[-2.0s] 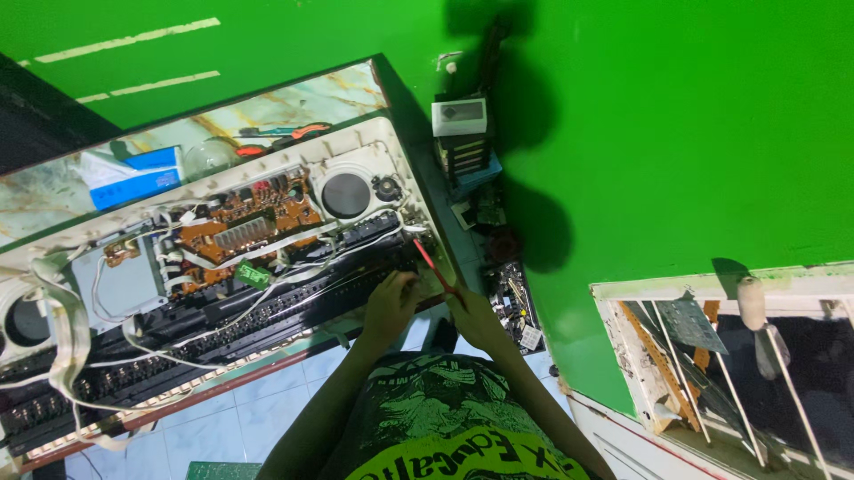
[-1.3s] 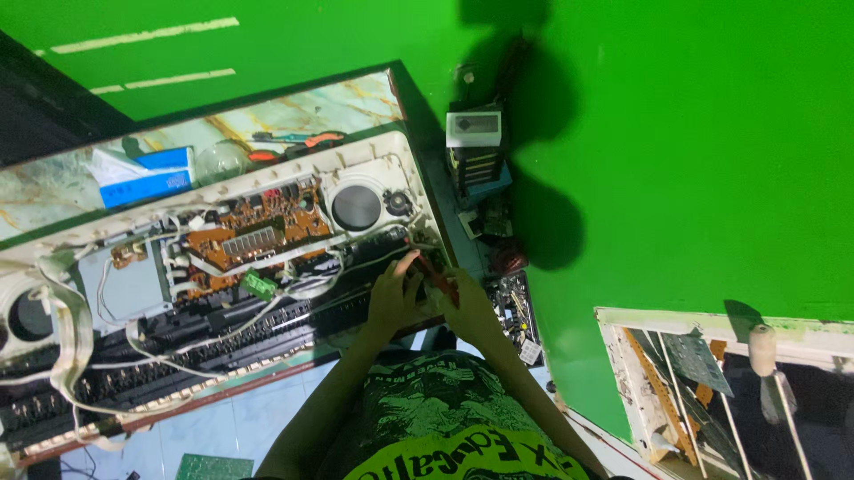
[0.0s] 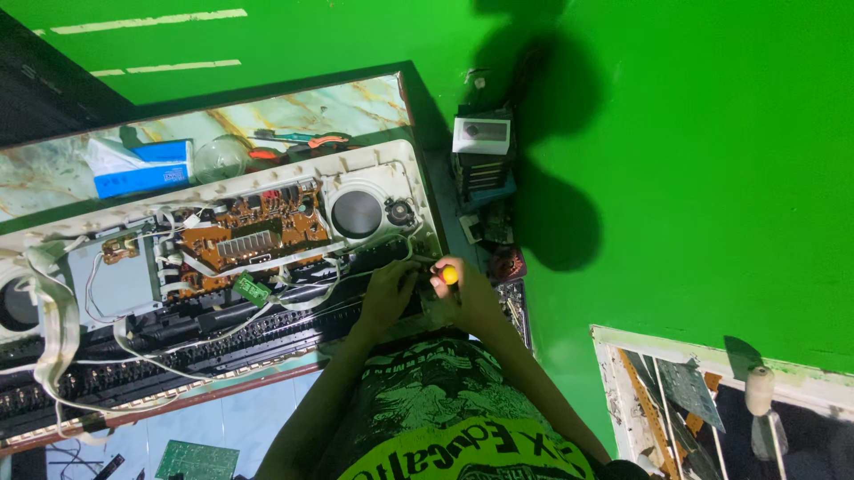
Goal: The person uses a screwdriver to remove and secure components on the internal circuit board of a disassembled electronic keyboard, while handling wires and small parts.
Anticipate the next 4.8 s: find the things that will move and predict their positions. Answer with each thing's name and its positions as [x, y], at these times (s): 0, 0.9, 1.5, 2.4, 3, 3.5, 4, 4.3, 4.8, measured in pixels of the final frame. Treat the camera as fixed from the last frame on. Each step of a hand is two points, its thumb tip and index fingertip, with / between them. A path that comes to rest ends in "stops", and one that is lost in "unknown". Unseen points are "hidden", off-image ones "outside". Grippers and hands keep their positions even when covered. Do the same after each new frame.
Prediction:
red screwdriver with yellow cap: [446, 275] [450, 267] [446, 265] [448, 263] [452, 258] [447, 264] [440, 267] [438, 268] [437, 273]
left hand: [414, 274]/[415, 266] [419, 274]/[418, 268] [419, 274]/[418, 268] [424, 279]/[424, 271] [426, 280]/[426, 272] [427, 282]/[429, 271] [429, 285]/[434, 268] stops
right hand: [432, 282]/[440, 264] [439, 273]/[447, 258] [433, 272]/[440, 256] [435, 271]/[441, 256] [443, 263]/[451, 249] [435, 269]/[443, 255] [429, 276]/[434, 260] [424, 277]/[428, 267] [429, 275]/[447, 260]

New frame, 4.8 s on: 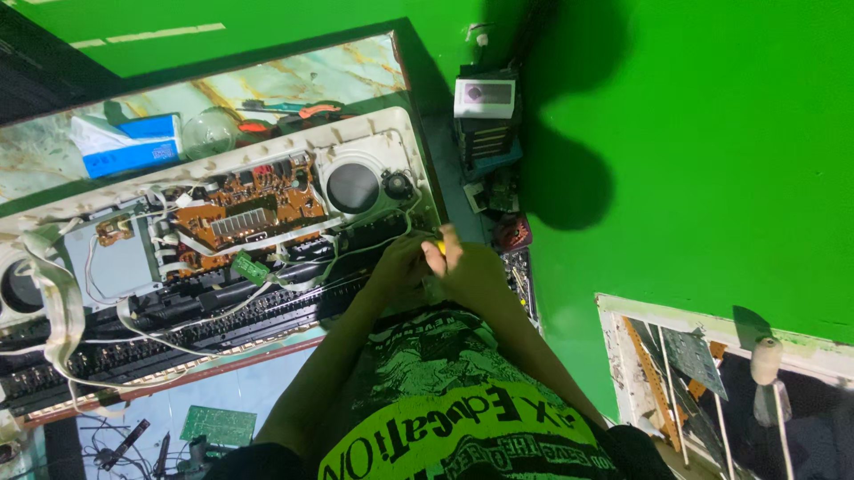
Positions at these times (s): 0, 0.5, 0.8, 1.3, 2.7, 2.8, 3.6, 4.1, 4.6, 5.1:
right hand: [431, 250]/[450, 234] [436, 263]/[444, 233] [435, 248]/[447, 229] [437, 242]/[444, 229] [429, 252]/[439, 232] [431, 253]/[441, 230] [429, 265]/[434, 246] [424, 250]/[433, 237] [429, 259]/[434, 239] [434, 246]/[444, 231]

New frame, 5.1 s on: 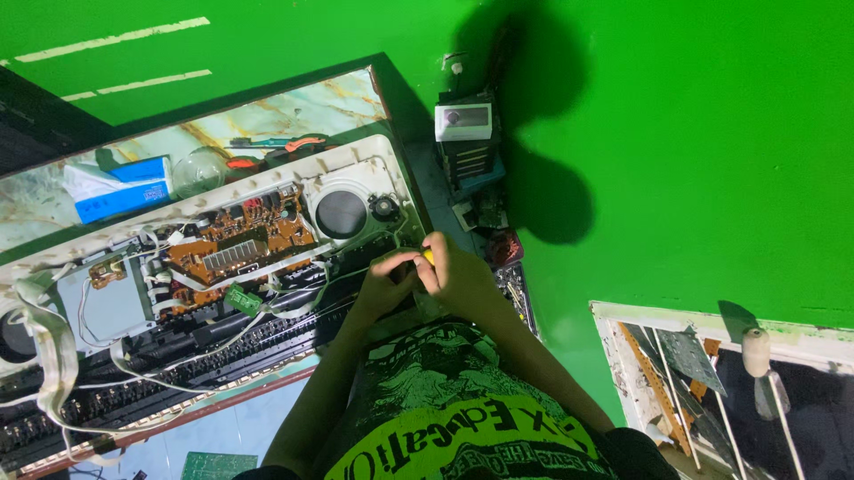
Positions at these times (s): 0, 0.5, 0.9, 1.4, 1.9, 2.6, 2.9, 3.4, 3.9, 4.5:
red screwdriver with yellow cap: [426, 257] [423, 254] [423, 257] [415, 261] [411, 261] [412, 261] [408, 259] [413, 258] [424, 285] [397, 290]
left hand: [418, 275]/[419, 256] [413, 265]/[417, 254] [416, 276]/[416, 264] [418, 279]/[419, 255] [419, 283]/[418, 262] [423, 280]/[419, 258] [421, 271]/[421, 260] [416, 264]/[417, 257] [409, 268]/[403, 261] [347, 276]/[356, 280]
right hand: [420, 261]/[428, 246] [421, 261]/[426, 250] [428, 271]/[422, 248] [408, 274]/[408, 237] [413, 277]/[404, 237] [409, 274]/[403, 247] [413, 273]/[399, 243] [416, 272]/[407, 246] [429, 285]/[423, 267] [421, 291]/[429, 280]

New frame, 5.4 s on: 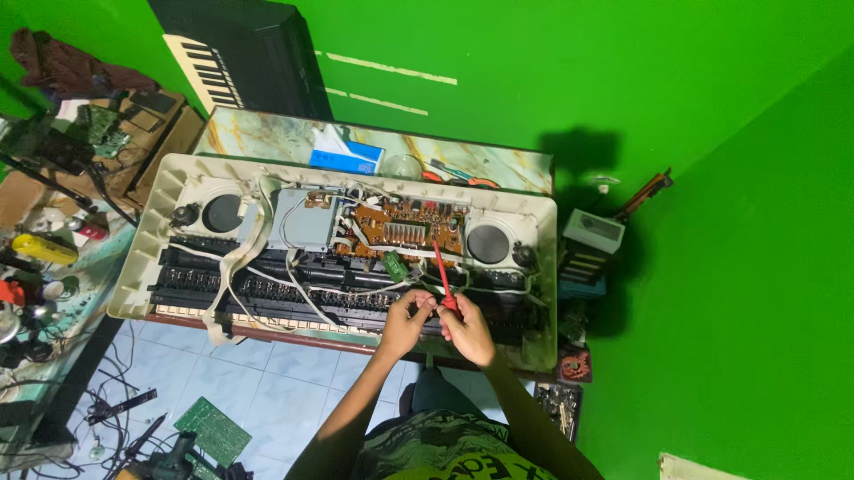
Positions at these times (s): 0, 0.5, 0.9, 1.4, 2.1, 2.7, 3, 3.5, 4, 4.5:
red screwdriver with yellow cap: [447, 293] [447, 273] [426, 301] [437, 301] stops
round clear plastic container: [402, 168] [402, 168] [402, 168] [402, 168] [419, 180] [417, 165] [415, 189] [413, 234] [412, 219] [418, 179]
left hand: [432, 302]/[432, 300] [411, 279]/[408, 278] [406, 288]/[402, 286] [398, 259]/[395, 257] [409, 185]/[411, 181] [414, 174]/[409, 172] [406, 196]/[404, 194] [402, 231]/[403, 224] [385, 219]/[387, 202] [391, 181]/[393, 168]
right hand: [440, 308]/[443, 313] [447, 288]/[447, 272] [429, 313]/[426, 307] [416, 273]/[417, 265] [429, 177]/[434, 177] [432, 164]/[438, 168] [434, 191]/[433, 198] [437, 252]/[435, 252] [434, 229]/[432, 232] [437, 185]/[435, 192]

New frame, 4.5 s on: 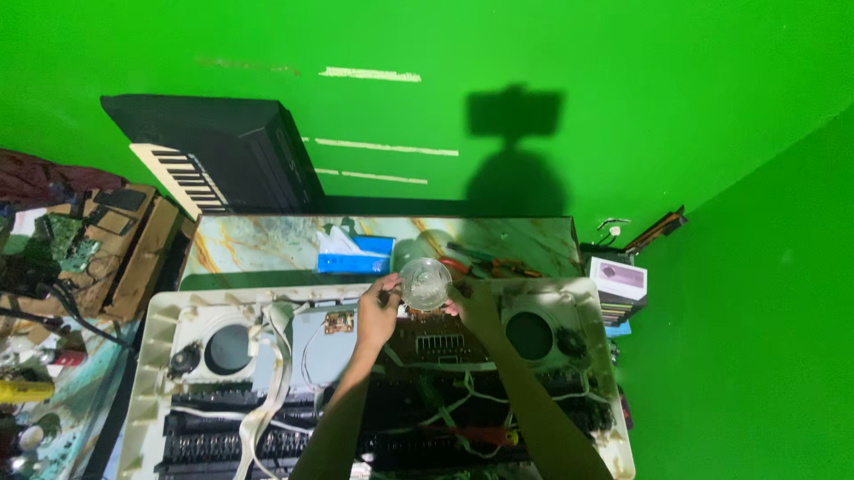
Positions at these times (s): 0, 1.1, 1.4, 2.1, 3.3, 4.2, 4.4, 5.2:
red screwdriver with yellow cap: [483, 435] hidden hidden hidden [451, 439] outside [497, 479] outside
round clear plastic container: [426, 283] [415, 266] [417, 267] [408, 269] stops
left hand: [397, 292]/[396, 275] [394, 284]/[390, 284] [398, 283]/[392, 282] [408, 281]/[405, 267] [437, 447]/[435, 430] [447, 467]/[459, 442] [472, 462]/[474, 435] outside/[584, 473]
right hand: [448, 285]/[446, 290] [428, 273]/[434, 270] [426, 274]/[434, 267] [431, 277]/[440, 268] [464, 452]/[459, 427] outside/[442, 463] outside/[487, 468] outside

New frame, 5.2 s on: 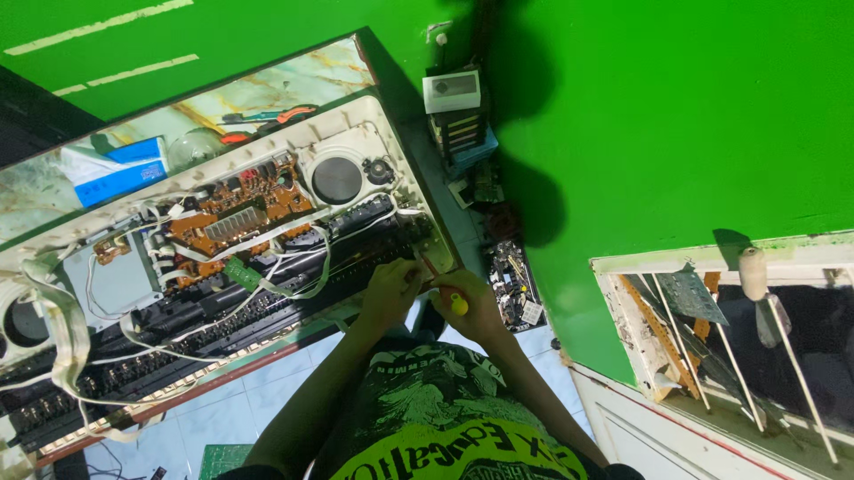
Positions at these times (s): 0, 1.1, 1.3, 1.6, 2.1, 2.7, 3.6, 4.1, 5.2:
red screwdriver with yellow cap: [444, 289] [437, 244] [442, 242] [440, 244] [442, 246] [451, 251] [455, 237] [442, 238] [441, 233]
left hand: [419, 278]/[418, 269] [406, 250]/[406, 243] [407, 246]/[406, 238] [410, 246]/[412, 235] [422, 246]/[421, 231] [421, 245]/[422, 232] stops
right hand: [433, 298]/[436, 282] [431, 249]/[435, 239] [432, 250]/[439, 240] [434, 250]/[440, 235] [425, 250]/[437, 240] [436, 260]/[452, 236] [447, 243]/[468, 227] [434, 247]/[444, 229] [436, 246]/[447, 235]

